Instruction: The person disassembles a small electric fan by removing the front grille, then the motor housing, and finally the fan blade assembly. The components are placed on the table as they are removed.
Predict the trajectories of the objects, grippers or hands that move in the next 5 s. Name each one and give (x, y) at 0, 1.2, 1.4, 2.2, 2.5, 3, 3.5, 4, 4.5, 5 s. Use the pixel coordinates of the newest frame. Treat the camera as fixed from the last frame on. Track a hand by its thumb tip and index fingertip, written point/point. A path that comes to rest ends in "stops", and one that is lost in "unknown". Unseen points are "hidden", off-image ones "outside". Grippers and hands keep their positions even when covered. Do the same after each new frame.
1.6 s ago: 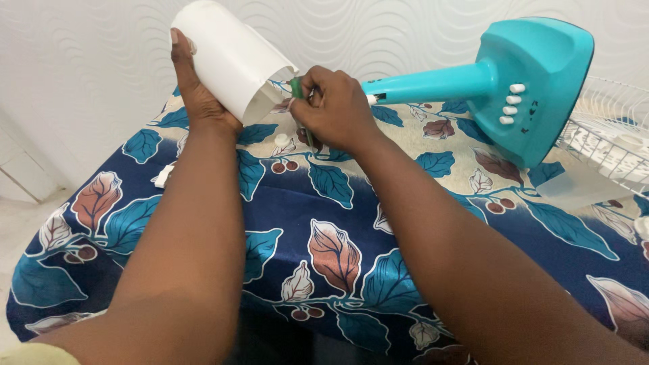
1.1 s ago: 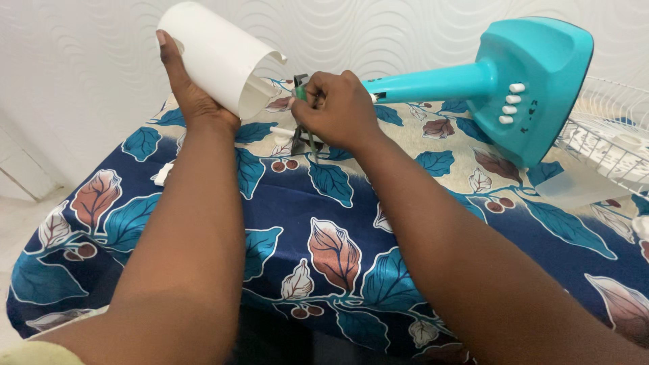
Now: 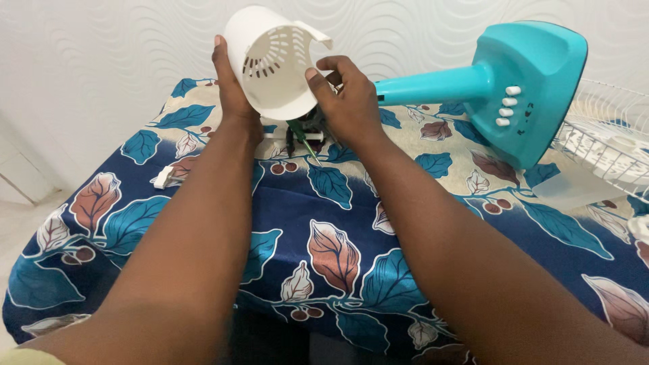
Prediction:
white plastic motor housing: (274, 63) (347, 62) (361, 67) (461, 116) (517, 145) outside outside outside outside outside
left hand: (216, 43)/(259, 38) (301, 60)/(289, 57) (322, 68)/(310, 47) (399, 116)/(401, 81) (431, 137)/(439, 104) (510, 96)/(509, 90) (597, 120)/(584, 88) (582, 151)/(586, 117) (468, 132)/(470, 121) (427, 148)/(432, 142)
right hand: (310, 75)/(319, 67) (379, 92)/(371, 79) (386, 104)/(384, 96) (452, 155)/(451, 153) (489, 176)/(483, 173) (604, 163)/(578, 155) outside/(647, 161) outside/(644, 145) (537, 123)/(518, 132) (454, 108)/(451, 115)

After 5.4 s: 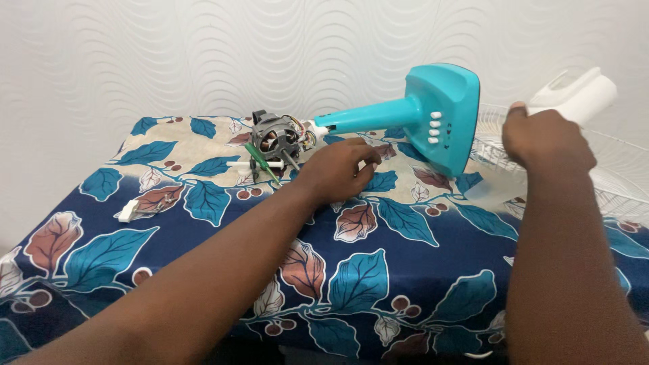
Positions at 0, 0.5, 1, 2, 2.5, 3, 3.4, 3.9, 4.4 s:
green screwdriver: (263, 163) (263, 163) (263, 163) (263, 163) (245, 160) (283, 124) (301, 131) (322, 127) (351, 129)
teal fan body with exposed motor: (396, 113) (396, 113) (389, 112) (381, 112) (376, 109) (380, 111) stops
left hand: (372, 171)/(374, 166) (329, 116)/(320, 91) (295, 129)/(267, 114) (250, 100)/(246, 110) (226, 95)/(237, 112) (212, 108)/(233, 123) (234, 109)/(231, 132) (257, 108)/(238, 140) (265, 111)/(243, 106)
right hand: (524, 108)/(537, 141) (476, 147)/(485, 151) (462, 157)/(479, 152) (284, 156)/(292, 153) (251, 171)/(265, 166) (278, 136)/(283, 143) (294, 123)/(294, 138) (319, 114)/(317, 131) (352, 112)/(346, 119)

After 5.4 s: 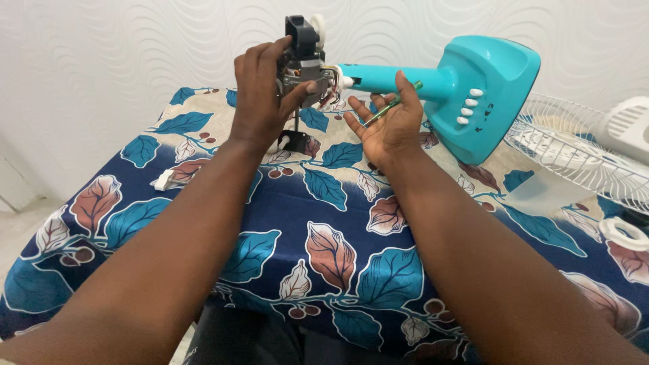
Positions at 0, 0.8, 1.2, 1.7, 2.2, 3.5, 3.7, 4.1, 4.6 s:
green screwdriver: (392, 104) (369, 90) (344, 84) (344, 87) (345, 87) (332, 97) (333, 97) (345, 101) (345, 102)
small black plate: (295, 141) (295, 141) (295, 141) (301, 139) (300, 135) (240, 138) (230, 139) (233, 146) (224, 137)
tapered white plastic pin: (283, 143) (283, 143) hidden hidden hidden (251, 154) (242, 152) (224, 148) (203, 144)
left hand: (317, 88)/(286, 38) (308, 114)/(295, 67) (309, 105)/(298, 72) (309, 135)/(266, 98) (289, 138)/(278, 134) (268, 165)/(255, 155) (246, 170)/(229, 159) (253, 161)/(243, 154) (289, 152)/(281, 152)
right hand: (403, 74)/(382, 89) (332, 104)/(352, 97) (306, 102)/(342, 96) (305, 102)/(336, 98) (305, 103)/(335, 96) (301, 140)/(335, 119) (301, 141)/(335, 118) (315, 110)/(341, 120) (312, 116)/(340, 122)

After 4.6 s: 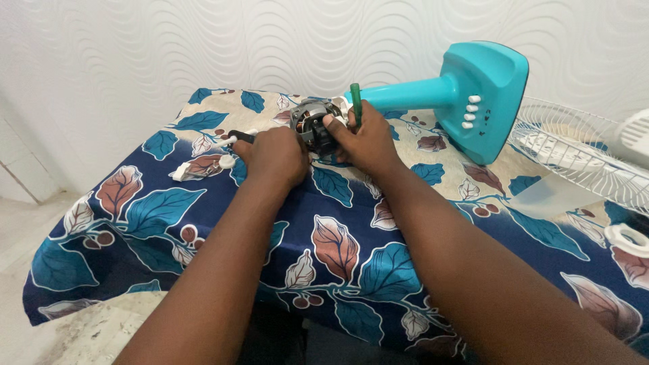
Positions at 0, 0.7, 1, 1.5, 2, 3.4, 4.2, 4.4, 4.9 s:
green screwdriver: (357, 106) (357, 108) (365, 96) (271, 149) (274, 164) (286, 175) stops
small black plate: (241, 137) (236, 136) (244, 144) (252, 120) (298, 81) (308, 89) (319, 97) stops
thin white plastic pin: hidden (253, 135) (258, 126) (267, 111) (312, 64) (322, 94) (328, 101) stops
tapered white plastic pin: (222, 143) hidden hidden hidden hidden (298, 92) hidden hidden hidden
left hand: (302, 153)/(294, 153) (244, 141)/(225, 143) (224, 138)/(213, 142) (244, 114)/(235, 124) (289, 69)/(289, 86) (301, 88)/(301, 90) (307, 92)/(308, 96) (303, 99)/(310, 98) (312, 95)/(310, 100)
right hand: (325, 119)/(351, 125) (332, 112)/(348, 127) (353, 93)/(359, 108) (276, 160)/(280, 151) (262, 185)/(260, 150) (331, 93)/(336, 94) (335, 91)/(334, 109) (328, 96)/(334, 113) (333, 94)/(337, 103)

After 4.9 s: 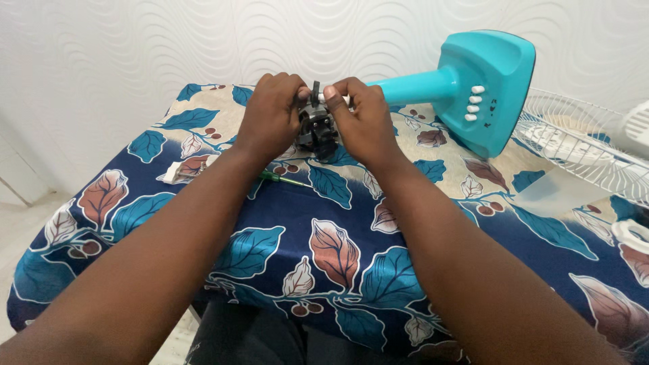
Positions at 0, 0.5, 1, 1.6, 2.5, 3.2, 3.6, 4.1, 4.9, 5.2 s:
small black plate: (315, 93) (316, 88) (313, 106) (309, 105) (317, 76) (296, 84) (287, 99) (286, 99) (296, 88) (303, 85)
thin white plastic pin: (321, 97) hidden hidden hidden (333, 94) (305, 96) (306, 106) (306, 106) (317, 91) (324, 86)
left hand: (304, 91)/(302, 96) (322, 97)/(310, 92) (306, 84)/(296, 115) (301, 84)/(297, 114) (287, 76)/(288, 71) (242, 30)/(251, 59) (240, 48)/(246, 77) (236, 51)/(244, 82) (248, 47)/(265, 51) (281, 51)/(288, 62)
right hand: (325, 89)/(330, 98) (328, 82)/(335, 103) (317, 91)/(323, 108) (316, 92)/(328, 112) (321, 92)/(331, 94) (306, 98)/(316, 109) (303, 113)/(318, 106) (310, 107)/(318, 104) (315, 102)/(327, 93) (319, 96)/(333, 90)

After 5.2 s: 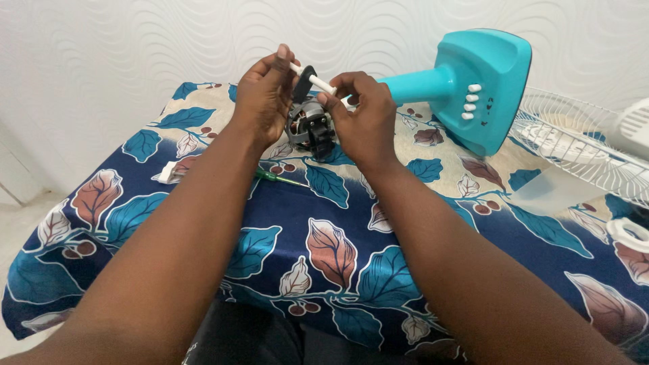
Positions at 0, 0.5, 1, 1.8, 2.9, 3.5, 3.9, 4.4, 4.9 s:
small black plate: (303, 84) (304, 84) (306, 84) (306, 81) (314, 84) (322, 84) (342, 105) (363, 128) (363, 128)
thin white plastic pin: (323, 85) (318, 82) (322, 84) (320, 80) (328, 82) (334, 81) (338, 80) (380, 107) hidden
tapered white plastic pin: (295, 68) (295, 69) (295, 69) (295, 66) (296, 64) (298, 66) (308, 74) stops
left hand: (281, 50)/(288, 61) (280, 52)/(289, 58) (280, 54)/(289, 58) (280, 53)/(289, 48) (284, 60)/(282, 38) (283, 59)/(287, 52) (294, 63)/(298, 63) (292, 56)/(292, 68) (292, 54)/(292, 65)
right hand: (319, 95)/(333, 89) (322, 84)/(333, 95) (319, 94)/(337, 87) (323, 84)/(334, 87) (340, 79)/(342, 95) (346, 79)/(347, 84) (350, 75)/(349, 82) (388, 106)/(392, 109) (356, 139)/(366, 125)

